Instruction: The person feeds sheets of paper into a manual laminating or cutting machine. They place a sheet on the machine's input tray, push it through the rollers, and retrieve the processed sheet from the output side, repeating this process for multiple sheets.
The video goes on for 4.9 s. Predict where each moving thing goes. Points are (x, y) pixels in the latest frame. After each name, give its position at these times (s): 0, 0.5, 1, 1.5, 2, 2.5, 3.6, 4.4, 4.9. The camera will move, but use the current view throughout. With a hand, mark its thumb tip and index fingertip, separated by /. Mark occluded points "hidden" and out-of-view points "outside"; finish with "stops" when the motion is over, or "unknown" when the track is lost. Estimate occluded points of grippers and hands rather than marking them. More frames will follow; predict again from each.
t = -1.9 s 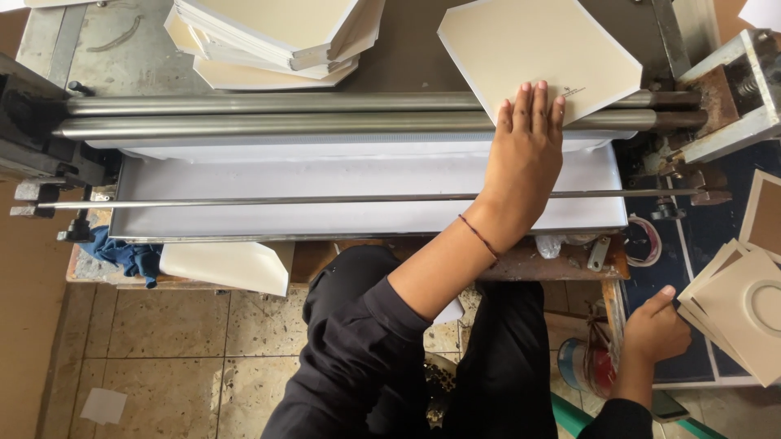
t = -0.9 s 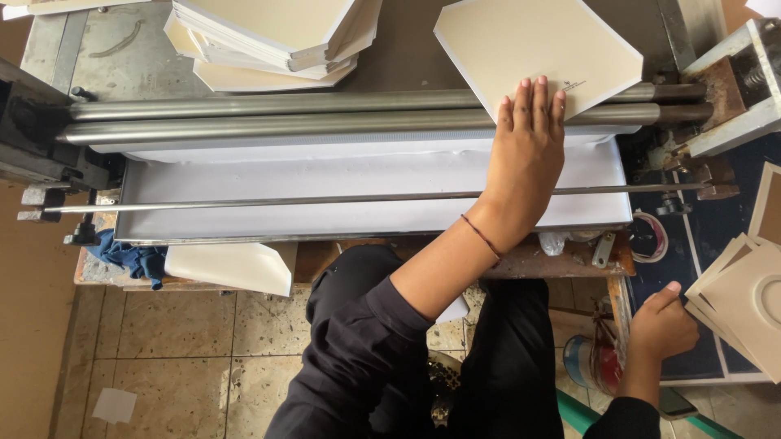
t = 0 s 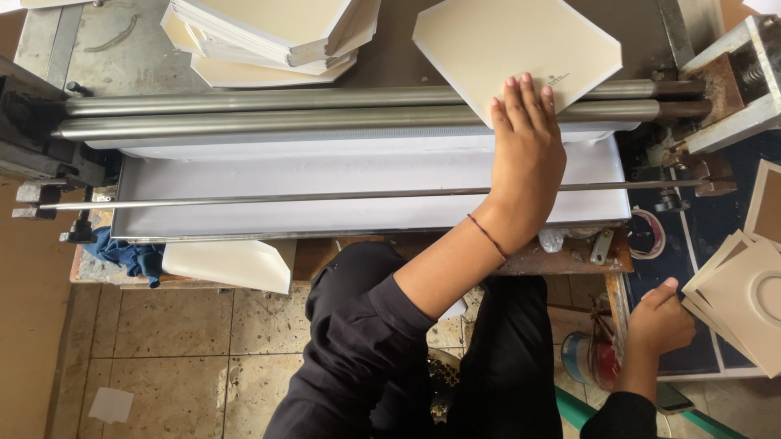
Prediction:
cream octagonal paper sheet with white back: (517, 51) (498, 53) (518, 52) (597, 57) (480, 27) (506, 31) (546, 206) hidden hidden
cream octagonal paper sheet with white back: (269, 12) (269, 12) (269, 12) (269, 12) (269, 12) (269, 12) outside outside (490, 4)
left hand: (545, 130)/(546, 86) (538, 131)/(534, 86) (550, 135)/(548, 92) (610, 174)/(596, 113) (559, 105)/(497, 63) (563, 88)/(491, 113) (333, 42)/(343, 38) (495, 6)/outside (444, 84)/(470, 73)
right hand: (677, 281)/(654, 295) (676, 281)/(653, 293) (677, 281)/(650, 293) (677, 281)/(651, 292) (677, 281)/(649, 294) (694, 292)/(654, 294) (625, 250)/(615, 252) unknown

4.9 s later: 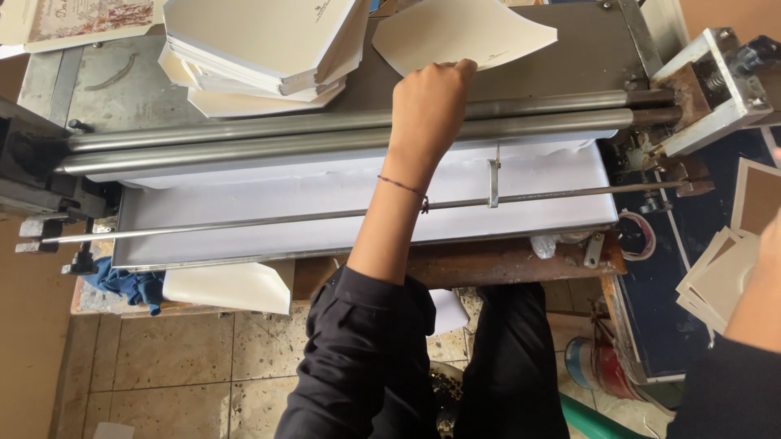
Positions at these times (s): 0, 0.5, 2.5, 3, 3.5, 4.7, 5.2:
cream octagonal paper sheet with white back: (464, 33) (455, 42) hidden (727, 19) stops
cream octagonal paper sheet with white back: (259, 27) (259, 27) (253, 28) (342, 16) (462, 44) (519, 206) (674, 195)
cream octagonal paper sheet with white back: hidden hidden hidden (256, 35) (256, 35) (248, 37) (346, 17)
left hand: (427, 106)/(451, 96) (499, 82)/(462, 95) (294, 15)/(305, 21) (391, 22)/(404, 14) (489, 83)/(455, 65) (316, 31)/(321, 47) (393, 27)/(404, 22)

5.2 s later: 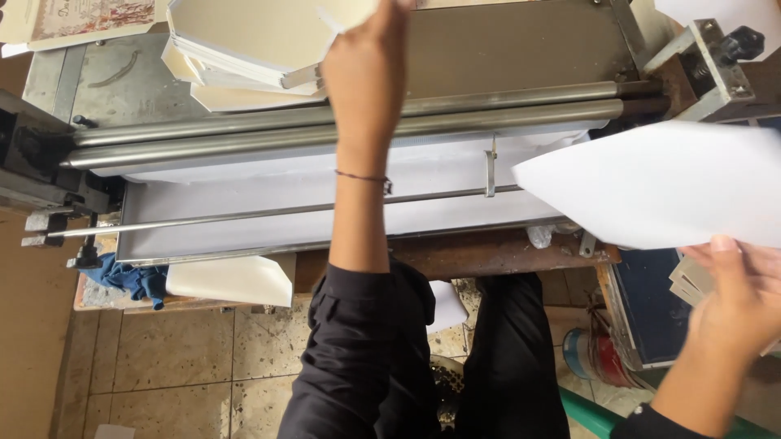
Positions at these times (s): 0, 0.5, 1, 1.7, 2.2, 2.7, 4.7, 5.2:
cream octagonal paper sheet with white back: (665, 183) (728, 230) (709, 219) (706, 242) (711, 241) (713, 243) (739, 136) (714, 87)
cream octagonal paper sheet with white back: (348, 12) (495, 62) (508, 68) (518, 68) (519, 70) (514, 69) (513, 64) (510, 60)
left hand: (392, 22)/(403, 17) (493, 124)/(509, 93) (515, 129)/(524, 103) (521, 132)/(532, 107) (522, 133)/(532, 106) (518, 135)/(529, 106) (570, 158)/(529, 95) (577, 162)/(532, 99)
right hand: (725, 235)/(727, 238) (683, 263)/(686, 258) (665, 265)/(678, 259) (664, 268)/(680, 269) (662, 269)/(680, 267) (663, 269)/(682, 264) (749, 172)/(749, 164) unknown

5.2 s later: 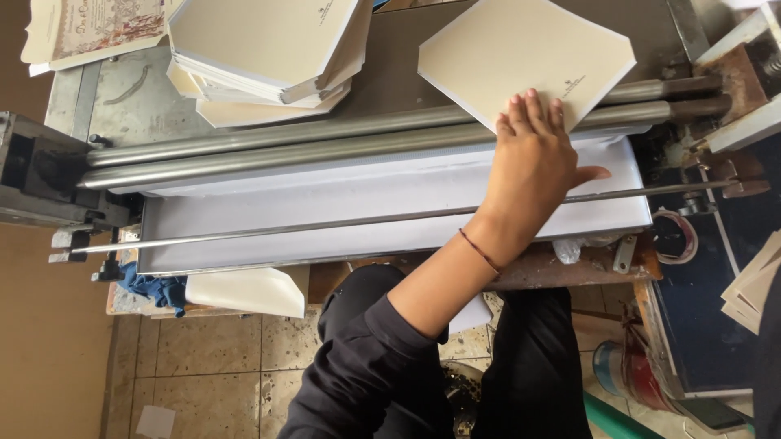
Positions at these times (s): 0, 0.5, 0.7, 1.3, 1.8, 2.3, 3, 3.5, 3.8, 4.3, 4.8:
cream octagonal paper sheet with white back: outside (740, 8) (740, 8) hidden hidden hidden hidden hidden hidden hidden hidden
cream octagonal paper sheet with white back: (526, 65) (599, 77) (603, 77) (539, 72) (553, 70) (534, 73) (519, 69) (529, 73) (549, 77) (549, 89) (516, 78)
left hand: (606, 176)/(553, 105) (623, 204)/(602, 124) (620, 200)/(605, 121) (591, 179)/(554, 113) (601, 186)/(568, 125) (577, 184)/(544, 127) (567, 183)/(540, 114) (575, 190)/(553, 117) (592, 205)/(576, 122) (565, 229)/(564, 145) (564, 207)/(542, 119)

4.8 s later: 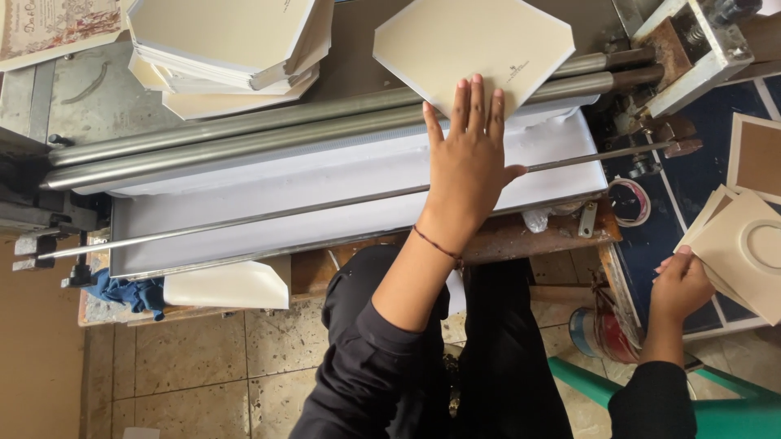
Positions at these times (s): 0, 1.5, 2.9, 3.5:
left hand: (526, 169)/(500, 87) (517, 151)/(490, 81) stops

